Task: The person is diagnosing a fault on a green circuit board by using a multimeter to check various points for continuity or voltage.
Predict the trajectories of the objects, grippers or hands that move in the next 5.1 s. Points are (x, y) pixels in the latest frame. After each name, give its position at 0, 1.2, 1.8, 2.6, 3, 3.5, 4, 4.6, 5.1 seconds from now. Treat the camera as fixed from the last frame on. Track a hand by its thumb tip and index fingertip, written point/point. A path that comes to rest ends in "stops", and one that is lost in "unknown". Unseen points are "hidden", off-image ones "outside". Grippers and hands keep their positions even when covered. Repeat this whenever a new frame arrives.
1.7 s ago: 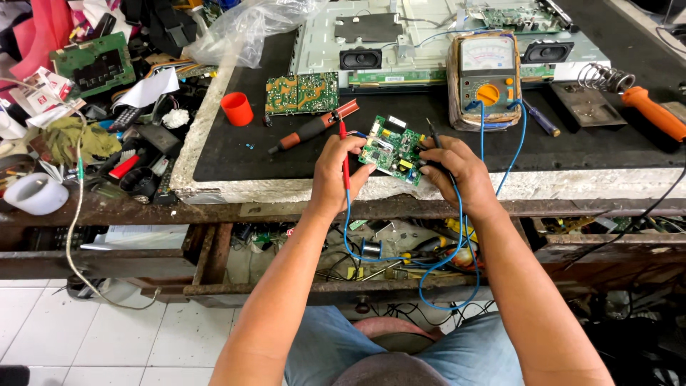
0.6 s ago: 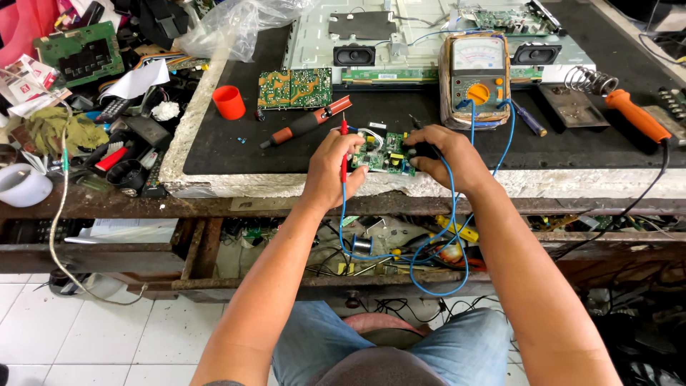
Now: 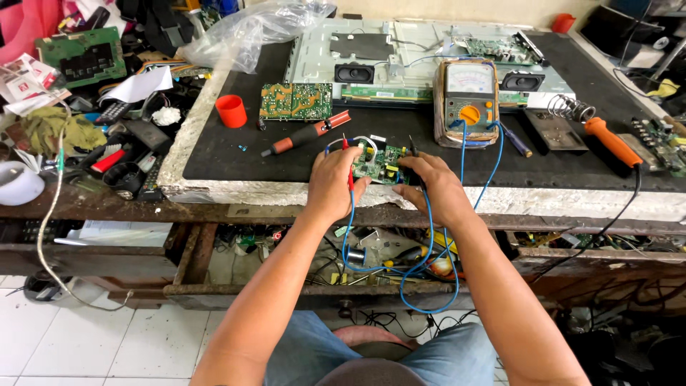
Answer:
small green circuit board with white wires: (382, 164) (393, 165) (400, 166) (396, 170) (387, 162) stops
red multimeter probe: (349, 169) (354, 170) (368, 167) (367, 179) (357, 197) (372, 205) stops
black multimeter probe: (417, 164) (492, 200) (484, 102) (499, 102) (486, 200) (429, 217) (414, 215) stops
left hand: (367, 182)/(361, 152) (374, 174)/(375, 159) (386, 183)/(390, 158) (381, 192)/(386, 167) (377, 184)/(385, 170) (382, 198)/(377, 199) (383, 200)/(377, 202) stops
right hand: (397, 189)/(401, 160) (478, 193)/(469, 181) (477, 108)/(477, 100) (493, 111)/(497, 100) (471, 181)/(451, 156) (415, 207)/(414, 192) (402, 207)/(405, 198) (401, 205)/(405, 197) (396, 207)/(400, 200)

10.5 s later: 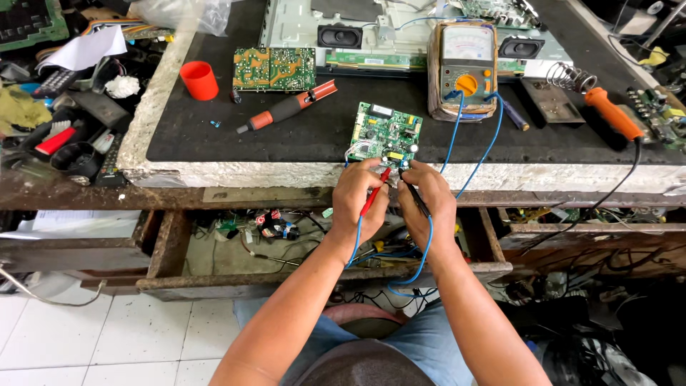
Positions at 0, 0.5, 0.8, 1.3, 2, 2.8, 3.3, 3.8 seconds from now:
red multimeter probe: (374, 192) (379, 194) (381, 193) (381, 195) (381, 193) (384, 256) (372, 248) (372, 248)
black multimeter probe: (416, 196) (423, 187) (421, 184) (413, 184) (417, 180) (410, 242) hidden hidden
red and black desoldering pump: (287, 107) (287, 107) (287, 107) (287, 107) (287, 107) (287, 107) (280, 113) (190, 76)
left hand: (384, 183)/(379, 189) (389, 185)/(383, 190) (389, 186)/(384, 191) (389, 186)/(384, 192) (390, 185)/(385, 189) (364, 256)/(373, 245) (276, 127)/(278, 105) (223, 112)/(187, 95)
right hand: (399, 187)/(403, 179) (405, 180)/(408, 172) (403, 178)/(404, 171) (397, 176)/(400, 174) (400, 176)/(401, 170) (412, 233)/(397, 216) (387, 134)/(387, 97) (316, 85)/(319, 85)

